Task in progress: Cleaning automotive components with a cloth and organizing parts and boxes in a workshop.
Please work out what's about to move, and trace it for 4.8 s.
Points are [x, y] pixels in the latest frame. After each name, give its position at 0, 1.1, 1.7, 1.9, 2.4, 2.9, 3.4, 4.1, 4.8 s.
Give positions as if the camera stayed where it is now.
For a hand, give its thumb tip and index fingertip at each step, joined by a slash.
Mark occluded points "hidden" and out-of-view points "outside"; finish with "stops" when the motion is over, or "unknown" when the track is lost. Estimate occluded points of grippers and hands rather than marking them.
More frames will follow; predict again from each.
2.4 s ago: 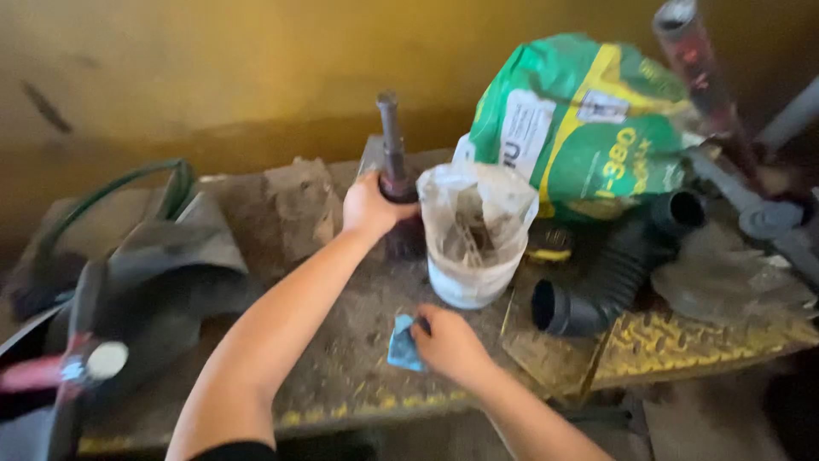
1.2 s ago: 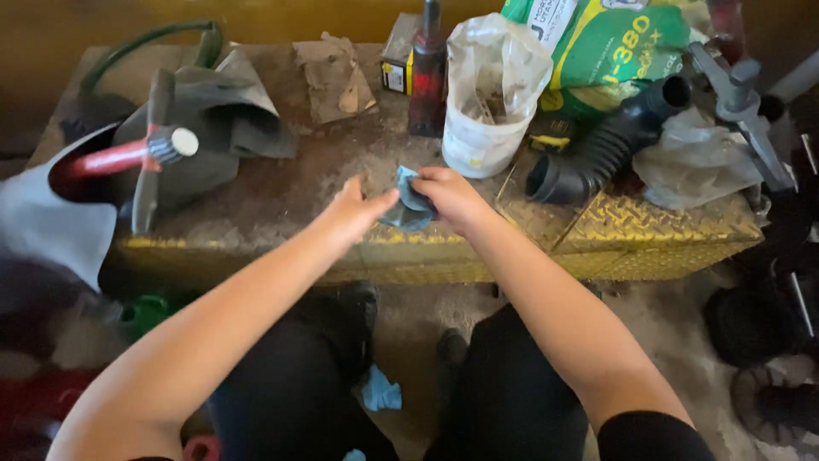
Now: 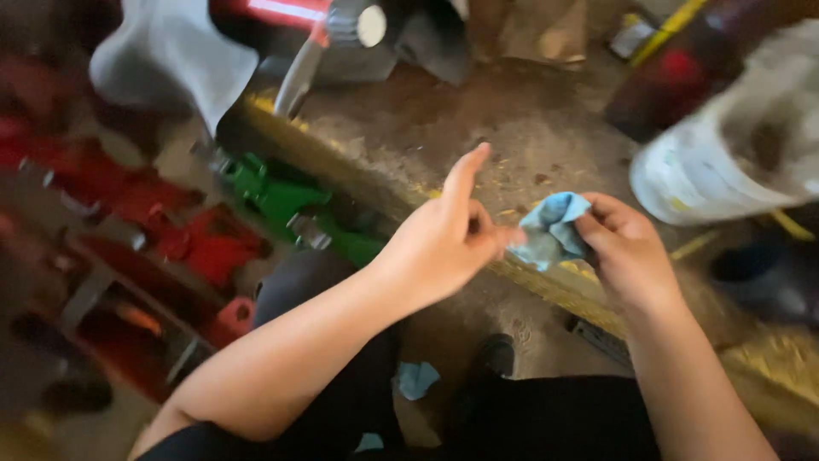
small greasy blue rag: [552, 230] [482, 236] [452, 261] [446, 249] [422, 240] [387, 255] [402, 261] [387, 209] [351, 201]
larger stained blue cloth: [416, 379] [416, 379] [416, 379] [372, 340] [382, 325] [277, 460] [336, 329] [282, 235] [216, 164]
left hand: [516, 230]/[480, 145] [354, 336]/[353, 320] [437, 399]/[444, 390] [440, 396]/[449, 384] [448, 407]/[455, 390] [433, 358]/[436, 348] [353, 282]/[347, 266] [309, 211]/[298, 201] [296, 188]/[290, 178]
right hand: [578, 213]/[563, 206] [499, 215]/[495, 215] [477, 250]/[470, 245] [471, 238]/[466, 234] [450, 236]/[444, 228] [407, 235]/[408, 234] [418, 240]/[420, 235] [393, 201]/[391, 201] [367, 185]/[363, 189]

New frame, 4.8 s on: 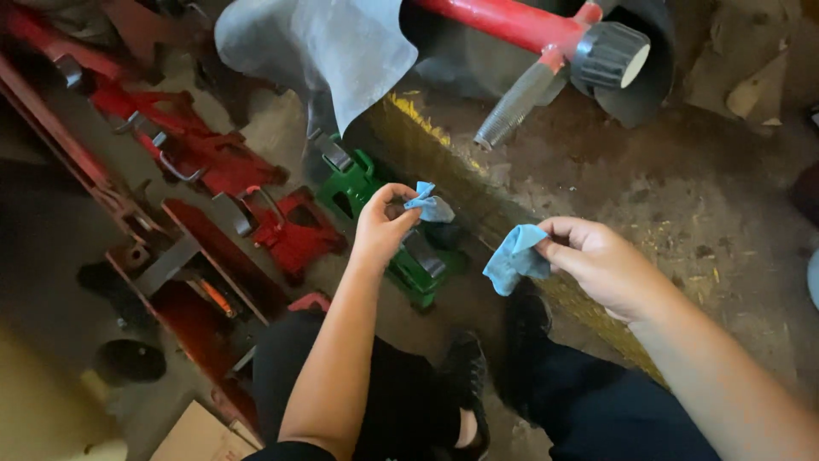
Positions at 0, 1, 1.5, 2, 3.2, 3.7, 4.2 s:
small greasy blue rag: [517, 257] [481, 264] [463, 238] [476, 240] [513, 161] stops
larger stained blue cloth: [429, 205] [413, 206] [399, 225] [391, 221] [426, 225] stops
left hand: [419, 211]/[414, 199] [418, 214]/[408, 208] [408, 221]/[411, 203] [399, 204]/[399, 183] [415, 220]/[407, 212] [410, 210]/[401, 203] [392, 200]/[386, 196]
right hand: [537, 244]/[524, 244] [483, 247]/[480, 243] [477, 235]/[465, 228] [477, 222]/[473, 212] [468, 229]/[480, 216] [476, 222]/[476, 214] [479, 199]/[480, 197]

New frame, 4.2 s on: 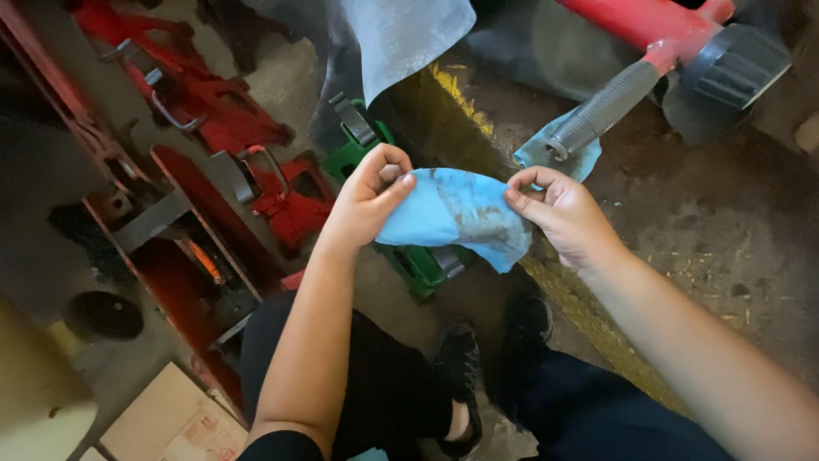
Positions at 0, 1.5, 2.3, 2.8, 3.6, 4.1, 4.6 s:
larger stained blue cloth: [458, 214] [450, 224] [385, 184] [559, 164] stops
clean blue cloth scrap: hidden hidden [472, 259] [483, 342] [473, 265] [441, 268] [477, 246]
left hand: [412, 179]/[406, 173] [439, 215]/[438, 208] [384, 150]/[376, 148] [523, 148]/[527, 131] [442, 265]/[443, 248] [434, 250]/[438, 212] [404, 200]/[447, 213]
right hand: [508, 194]/[508, 191] [494, 223]/[503, 215] [515, 262]/[508, 253] [482, 336]/[482, 329] [534, 211]/[521, 228] [482, 281]/[467, 249] [490, 225]/[480, 218]

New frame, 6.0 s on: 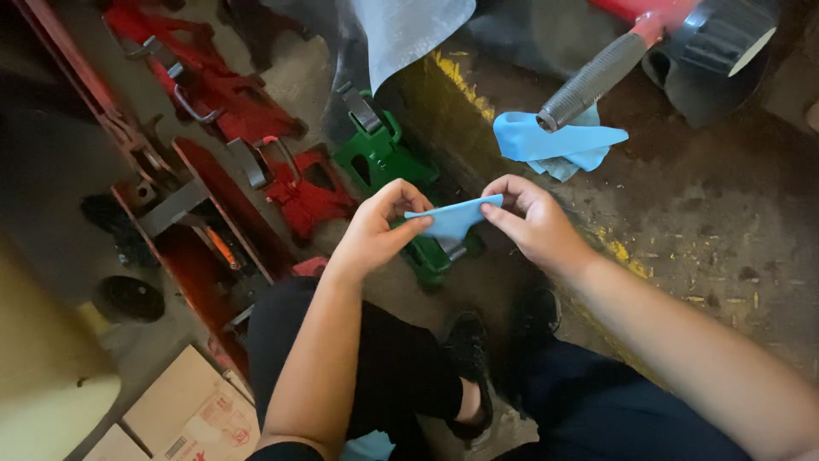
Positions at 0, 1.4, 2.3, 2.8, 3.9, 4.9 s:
clean blue cloth scrap: [453, 219] [432, 224] [456, 210] [457, 219] [465, 221] [453, 221]
left hand: [431, 223]/[419, 210] [420, 225]/[419, 213] [423, 224]/[417, 209] [424, 225]/[420, 210] [423, 225]/[420, 209] [429, 211]/[434, 192]
right hand: [485, 210]/[484, 203] [462, 252]/[441, 234] [468, 217]/[464, 216] [462, 225]/[456, 225] [471, 222]/[465, 228] [469, 209]/[456, 212]

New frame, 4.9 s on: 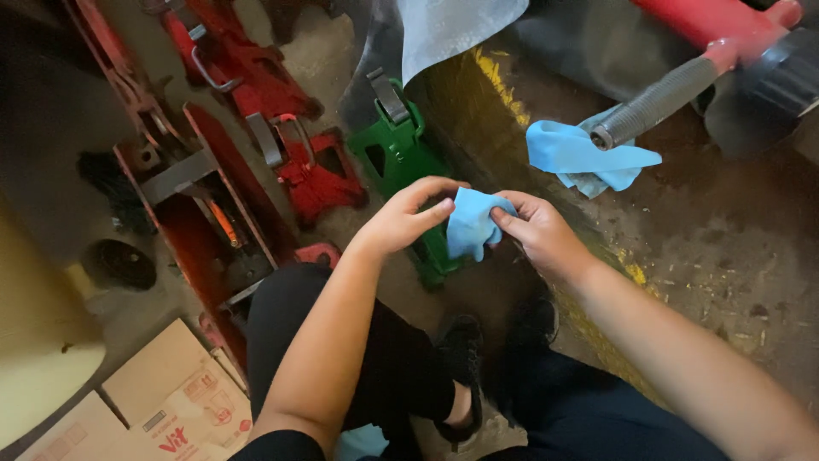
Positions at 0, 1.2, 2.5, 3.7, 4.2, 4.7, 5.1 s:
clean blue cloth scrap: [475, 220] [436, 244] [439, 246] [505, 190] [477, 222] [478, 220] [468, 211]
left hand: [452, 208]/[458, 189] [438, 225]/[436, 233] [432, 222]/[431, 229] [430, 180]/[423, 178] [431, 199]/[427, 196] [432, 223]/[421, 206] [439, 235]/[427, 213]
right hand: [493, 209]/[480, 211] [482, 218]/[471, 215] [489, 217]/[476, 222] [506, 199]/[501, 194] [481, 238]/[482, 238] [479, 232]/[481, 237] [470, 222]/[462, 223]

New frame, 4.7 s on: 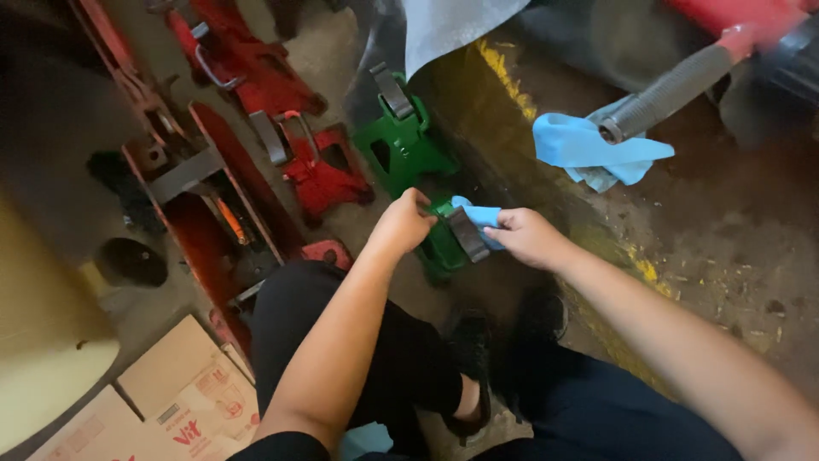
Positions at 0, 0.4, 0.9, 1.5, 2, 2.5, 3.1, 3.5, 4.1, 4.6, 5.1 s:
clean blue cloth scrap: [481, 218] [471, 209] [453, 211] [453, 221] [451, 220] [449, 221] [444, 225] [445, 227] [441, 235] [440, 235] [441, 219]
left hand: [434, 221]/[424, 204] [442, 233]/[430, 211] [448, 238]/[415, 204] [429, 227]/[416, 201] [424, 226]/[419, 206] [422, 228]/[420, 208] [425, 226]/[421, 209] [421, 225]/[420, 211] stops
right hand: [482, 230]/[484, 235] [473, 220]/[465, 221] [476, 217]/[458, 214] [489, 226]/[474, 233] [469, 225]/[468, 227] [460, 222]/[460, 225] [469, 222]/[461, 229] [466, 225]/[460, 232] [454, 233]/[458, 234] [456, 233]/[461, 234] [457, 221]/[454, 228]

